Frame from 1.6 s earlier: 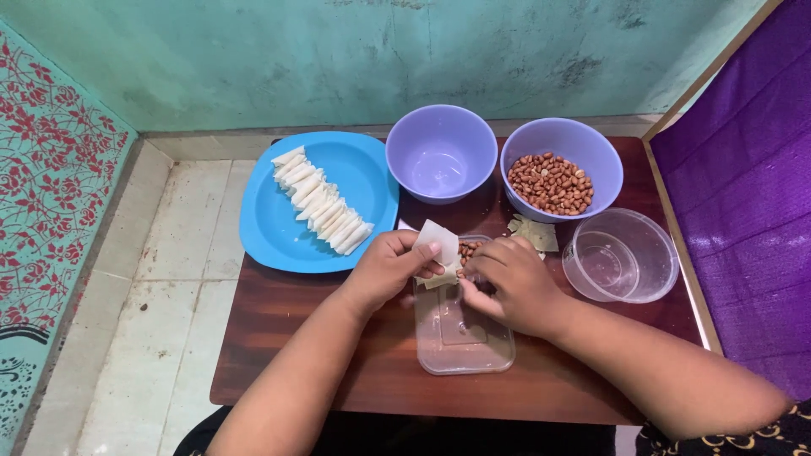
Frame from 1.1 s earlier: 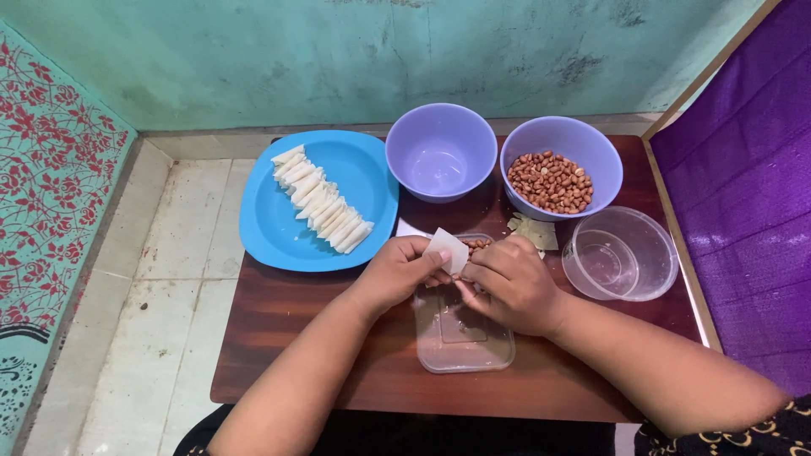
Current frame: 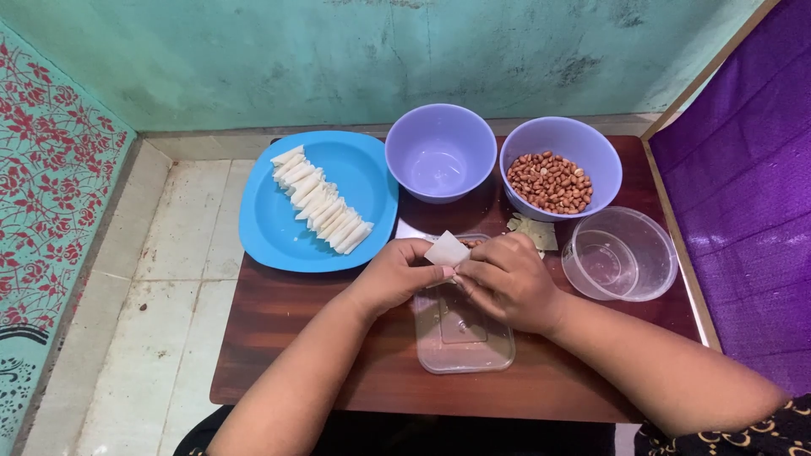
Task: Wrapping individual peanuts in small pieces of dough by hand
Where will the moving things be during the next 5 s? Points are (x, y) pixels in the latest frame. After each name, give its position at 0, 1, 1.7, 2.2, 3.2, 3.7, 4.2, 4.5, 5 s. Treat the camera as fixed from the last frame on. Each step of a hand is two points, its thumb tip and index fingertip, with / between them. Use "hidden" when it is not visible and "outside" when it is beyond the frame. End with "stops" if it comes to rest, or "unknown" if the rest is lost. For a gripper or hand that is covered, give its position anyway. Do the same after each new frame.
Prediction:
right hand: (459, 277)/(462, 271) (459, 274)/(462, 270) (461, 272)/(462, 268) (459, 273)/(462, 271) (464, 270)/(465, 259) (473, 260)/(469, 259) (469, 269)/(468, 265) (464, 272)/(464, 258) (462, 272)/(461, 267)

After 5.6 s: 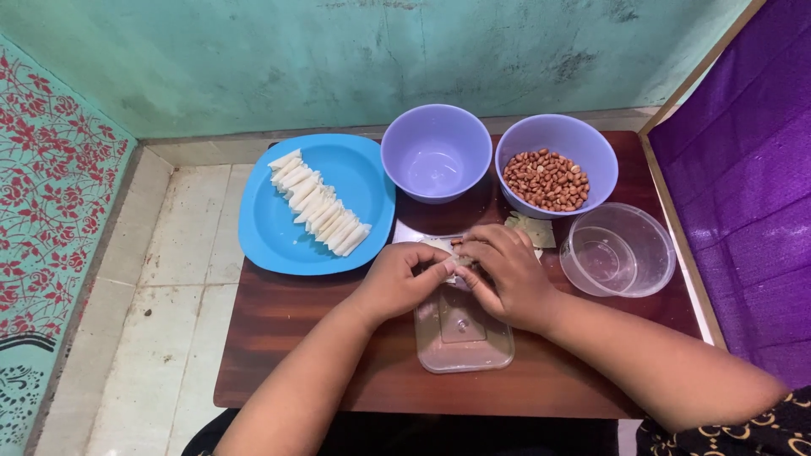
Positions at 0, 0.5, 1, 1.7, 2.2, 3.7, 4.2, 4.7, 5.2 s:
purple bowl of peanuts: (556, 167) (556, 167) (556, 167) (556, 167) (559, 173) (557, 191) (552, 198) (552, 179) (550, 178)
round clear plastic tub: (617, 252) (617, 252) (617, 252) (617, 252) (617, 252) (643, 265) (648, 274) (647, 267) (641, 268)
right hand: (460, 269)/(458, 250) (515, 253)/(494, 223) (508, 275)/(489, 251) (514, 245)/(507, 213) (511, 249)/(519, 212) (550, 248)/(547, 248) (541, 248)/(539, 252) (550, 230)/(548, 230) (508, 301)/(508, 285)

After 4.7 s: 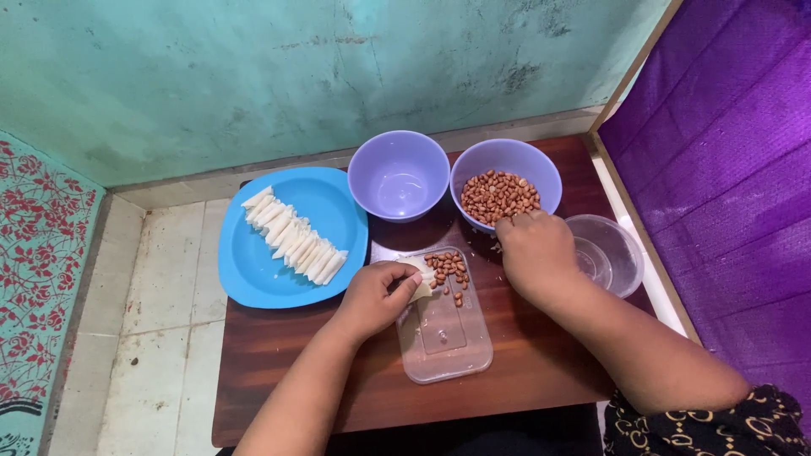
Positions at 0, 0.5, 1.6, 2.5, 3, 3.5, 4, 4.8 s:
right hand: (510, 233)/(508, 233) (478, 305)/(477, 289) (482, 268)/(479, 257) (496, 270)/(489, 258) (489, 269)/(473, 251) (477, 271)/(453, 241) (487, 270)/(463, 239) (440, 274)/(451, 236)

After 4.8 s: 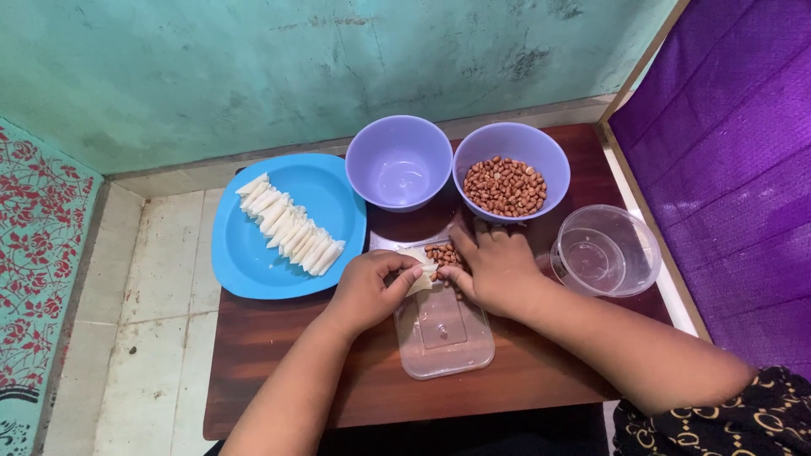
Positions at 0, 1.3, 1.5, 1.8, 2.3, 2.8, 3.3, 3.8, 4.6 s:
square dough wrapper: (427, 269) (429, 268) (432, 269) (425, 273) (433, 272) (425, 262) (362, 229) (301, 244) (298, 243)
left hand: (415, 271)/(417, 270) (416, 270)/(420, 269) (420, 273)/(425, 270) (425, 285)/(425, 273) (419, 279)/(423, 270) (415, 277)/(419, 270) (354, 243)/(353, 235) (297, 248)/(299, 245) (294, 247)/(297, 243)
right hand: (444, 267)/(456, 227) (451, 270)/(458, 242) (433, 280)/(430, 252) (434, 275)/(433, 264) (434, 277)/(436, 267) (435, 272)/(442, 260) (429, 284)/(424, 272) stops

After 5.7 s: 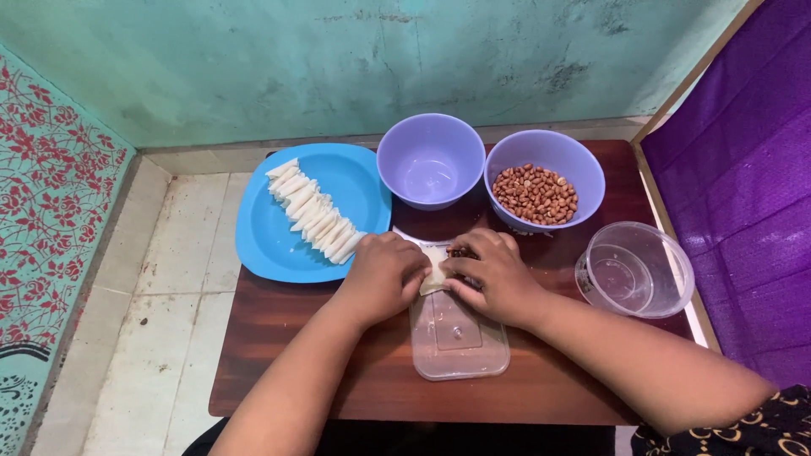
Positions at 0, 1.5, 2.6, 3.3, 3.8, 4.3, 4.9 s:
square dough wrapper: (433, 266) (453, 277) (446, 269) (444, 266) (423, 251) (431, 252) (453, 258)
left hand: (423, 274)/(426, 270) (444, 291)/(447, 269) (437, 278)/(442, 270) (443, 275)/(445, 267) (422, 261)/(424, 246) (427, 250)/(430, 251) (452, 275)/(453, 266)
right hand: (444, 284)/(446, 267) (470, 273)/(454, 263) (455, 278)/(458, 277) (455, 273)/(462, 274) (472, 295)/(475, 286) (466, 294)/(474, 286) (463, 285)/(462, 278)

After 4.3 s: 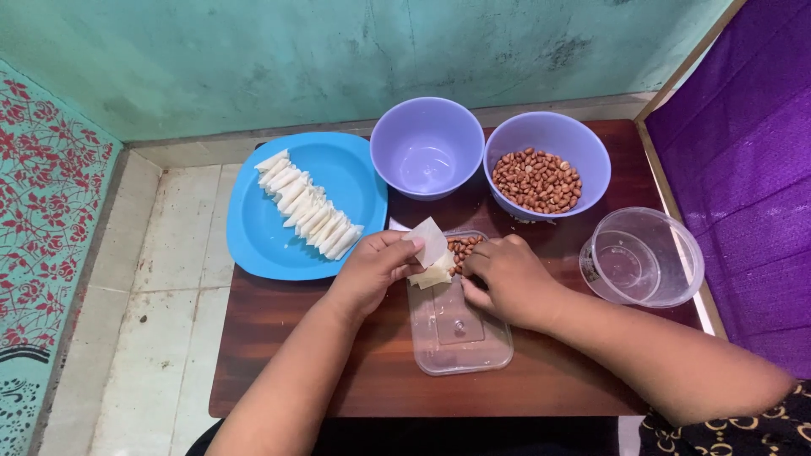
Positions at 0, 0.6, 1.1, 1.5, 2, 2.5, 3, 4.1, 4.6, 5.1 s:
square dough wrapper: (426, 242) (448, 249) (442, 244) (447, 247) (443, 246) (443, 246) (427, 233) (425, 234) (426, 236) (445, 247)
single reddish peanut: hidden hidden hidden hidden hidden (446, 275) (372, 364) hidden hidden hidden
left hand: (421, 241)/(425, 241) (448, 265)/(450, 255) (444, 265)/(444, 245) (448, 269)/(451, 253) (444, 265)/(446, 246) (445, 263)/(449, 251) (419, 241)/(422, 227) (411, 245)/(420, 228) (416, 244)/(424, 226) (436, 259)/(443, 247)
right hand: (464, 284)/(472, 275) (459, 277)/(458, 269) (452, 274)/(453, 270) (456, 271)/(458, 267) (449, 278)/(453, 265) (448, 276)/(450, 264) (448, 280)/(447, 272) (393, 398)/(373, 383) (439, 305)/(427, 289) (455, 277)/(449, 267)

